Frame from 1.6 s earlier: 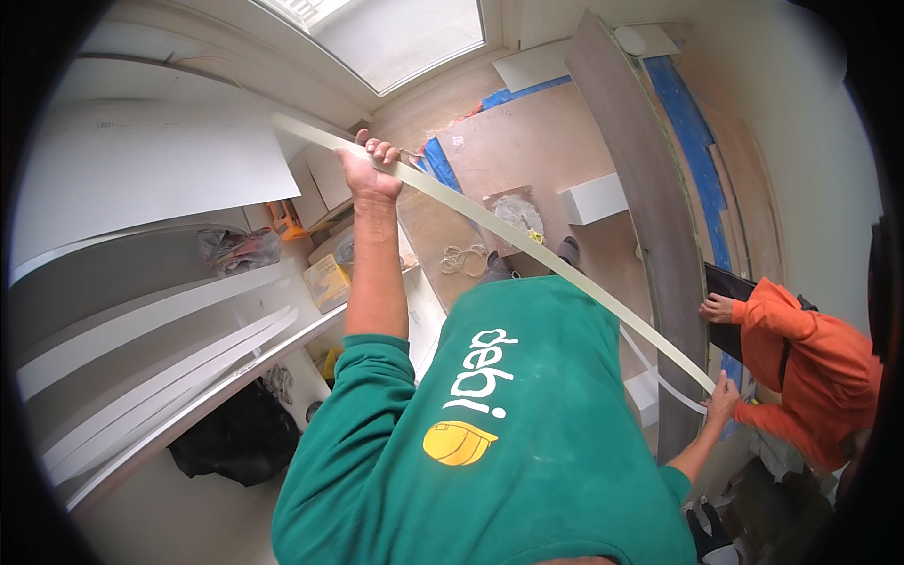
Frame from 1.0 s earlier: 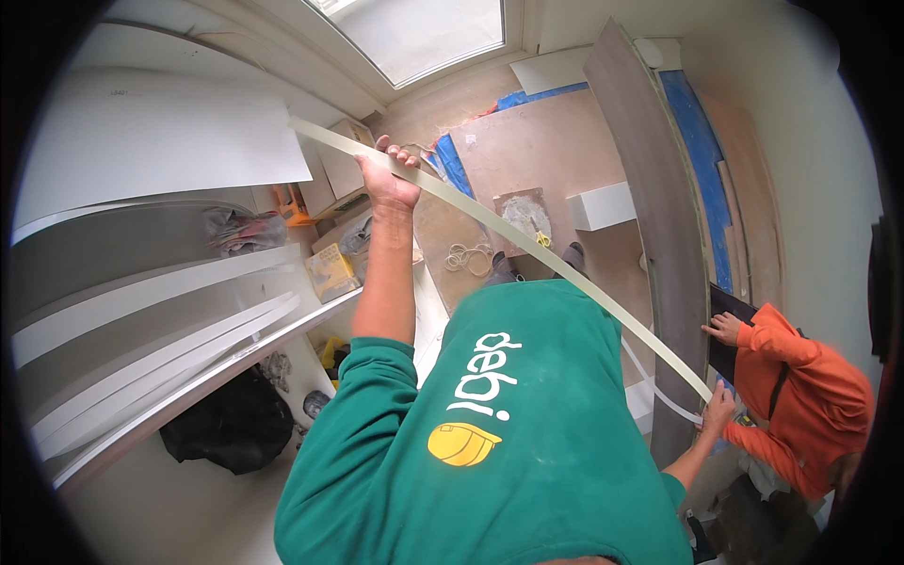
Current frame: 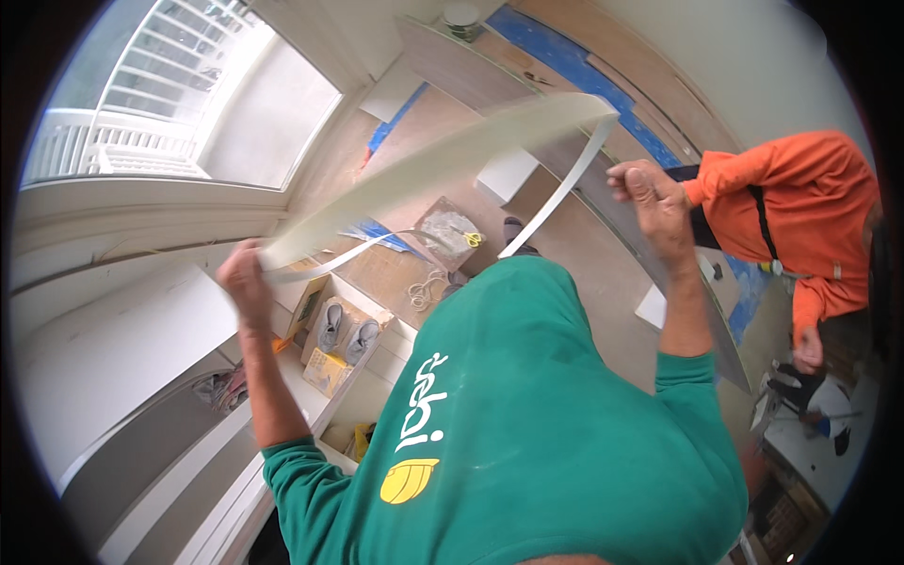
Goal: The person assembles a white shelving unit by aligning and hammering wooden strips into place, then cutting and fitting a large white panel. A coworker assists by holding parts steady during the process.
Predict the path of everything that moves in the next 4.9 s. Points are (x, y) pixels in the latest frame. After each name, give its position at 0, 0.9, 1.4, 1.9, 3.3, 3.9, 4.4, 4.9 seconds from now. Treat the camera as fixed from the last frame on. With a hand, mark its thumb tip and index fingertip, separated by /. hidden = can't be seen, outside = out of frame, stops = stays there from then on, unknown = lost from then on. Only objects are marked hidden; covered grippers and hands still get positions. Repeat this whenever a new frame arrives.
long white edge banding strip: (424, 164) (499, 249) (514, 253) (513, 257) (625, 244) (755, 252) (660, 171) (502, 165)
left hand: (254, 246)/(266, 251) (281, 298)/(270, 305) (279, 285)/(271, 295) (284, 288)/(273, 297) (373, 146)/(374, 144) (610, 272)/(598, 263) (501, 67)/(531, 66) (384, 90)/(406, 92)
right hand: (628, 172)/(615, 179) (692, 207)/(669, 191) (705, 243)/(679, 224) (704, 235)/(675, 220) unknown

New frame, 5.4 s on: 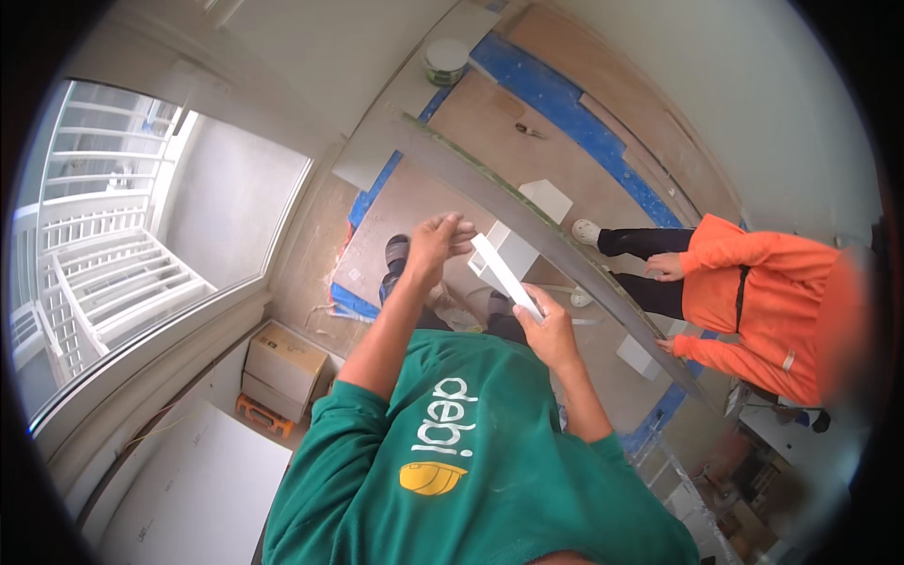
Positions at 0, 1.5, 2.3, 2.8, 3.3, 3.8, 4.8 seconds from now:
long white edge banding strip: (508, 280) (423, 117) stops
left hand: (454, 215)/(460, 215) (379, 105)/(392, 102) (380, 105)/(392, 104) (377, 105)/(391, 104) (388, 103)/(395, 107) stops
right hand: (519, 305)/(525, 284) (431, 130)/(437, 118) stops

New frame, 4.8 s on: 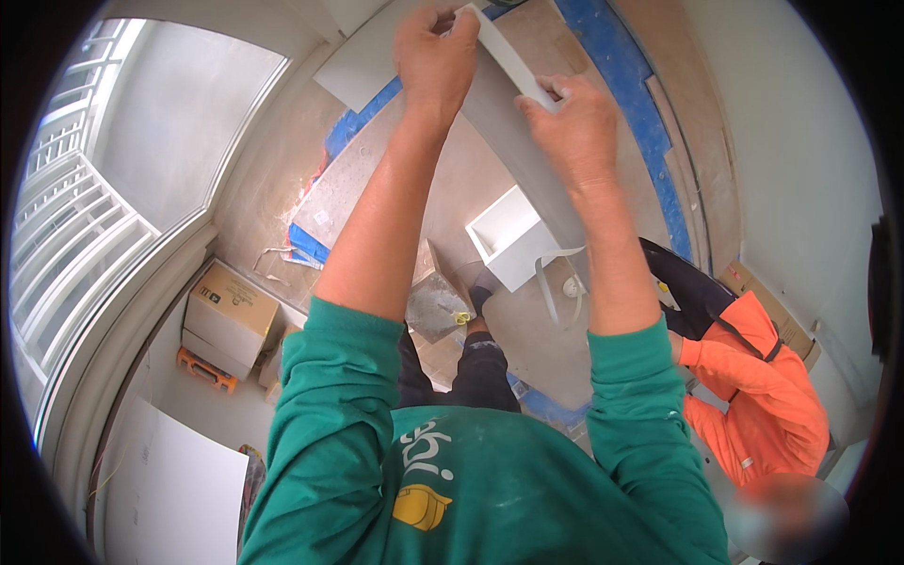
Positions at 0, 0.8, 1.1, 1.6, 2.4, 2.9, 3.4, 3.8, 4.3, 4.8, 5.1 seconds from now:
long white edge banding strip: (520, 73) (526, 90) (564, 140) (561, 141) (574, 163) (580, 180) (595, 203) (594, 204) (598, 212) (603, 229) (617, 252)
left hand: (472, 11)/(462, 12) (528, 66)/(464, 30) (533, 69)/(476, 35) (525, 61)/(466, 31) (579, 151)/(529, 99) (572, 154)/(515, 103) (579, 151)/(513, 98) (578, 151)/(512, 98) (589, 182)/(522, 121) (608, 223)/(545, 160) (605, 221)/(561, 166)
right hand: (527, 101)/(541, 83) (531, 117)/(544, 96) (577, 175)/(585, 154) (572, 175)/(583, 157) (566, 168)/(577, 153) (582, 202)/(595, 182) (605, 242)/(616, 225) (603, 241)/(614, 223) (600, 238)/(611, 220) (605, 244)/(614, 227) (627, 293)/(637, 277)

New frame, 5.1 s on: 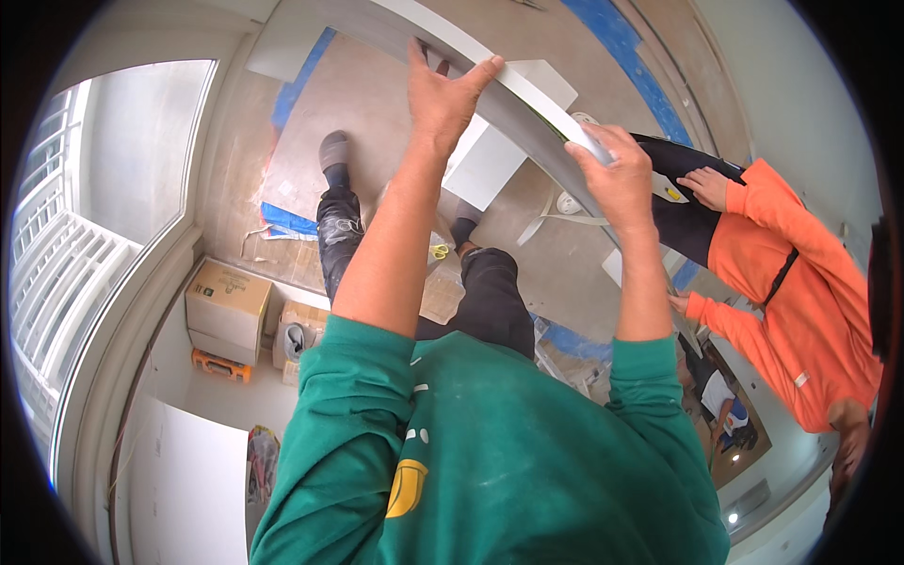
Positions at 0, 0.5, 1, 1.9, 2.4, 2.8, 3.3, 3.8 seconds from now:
long white edge banding strip: (537, 99) (537, 108) (535, 106) (574, 147) (584, 156) (583, 156) (594, 175) (620, 205)
left hand: (500, 63)/(437, 33) (501, 69)/(431, 33) (500, 67)/(430, 32) (554, 120)/(499, 74) (542, 109)/(488, 72) (544, 110)/(487, 73) (590, 167)/(553, 123) (604, 184)/(566, 139)
right hand: (571, 147)/(582, 127) (565, 148)/(575, 131) (560, 146)/(570, 127) (597, 184)/(603, 166) (611, 202)/(620, 185) (611, 204)/(618, 186) (603, 200)/(610, 182) (641, 247)/(647, 229)

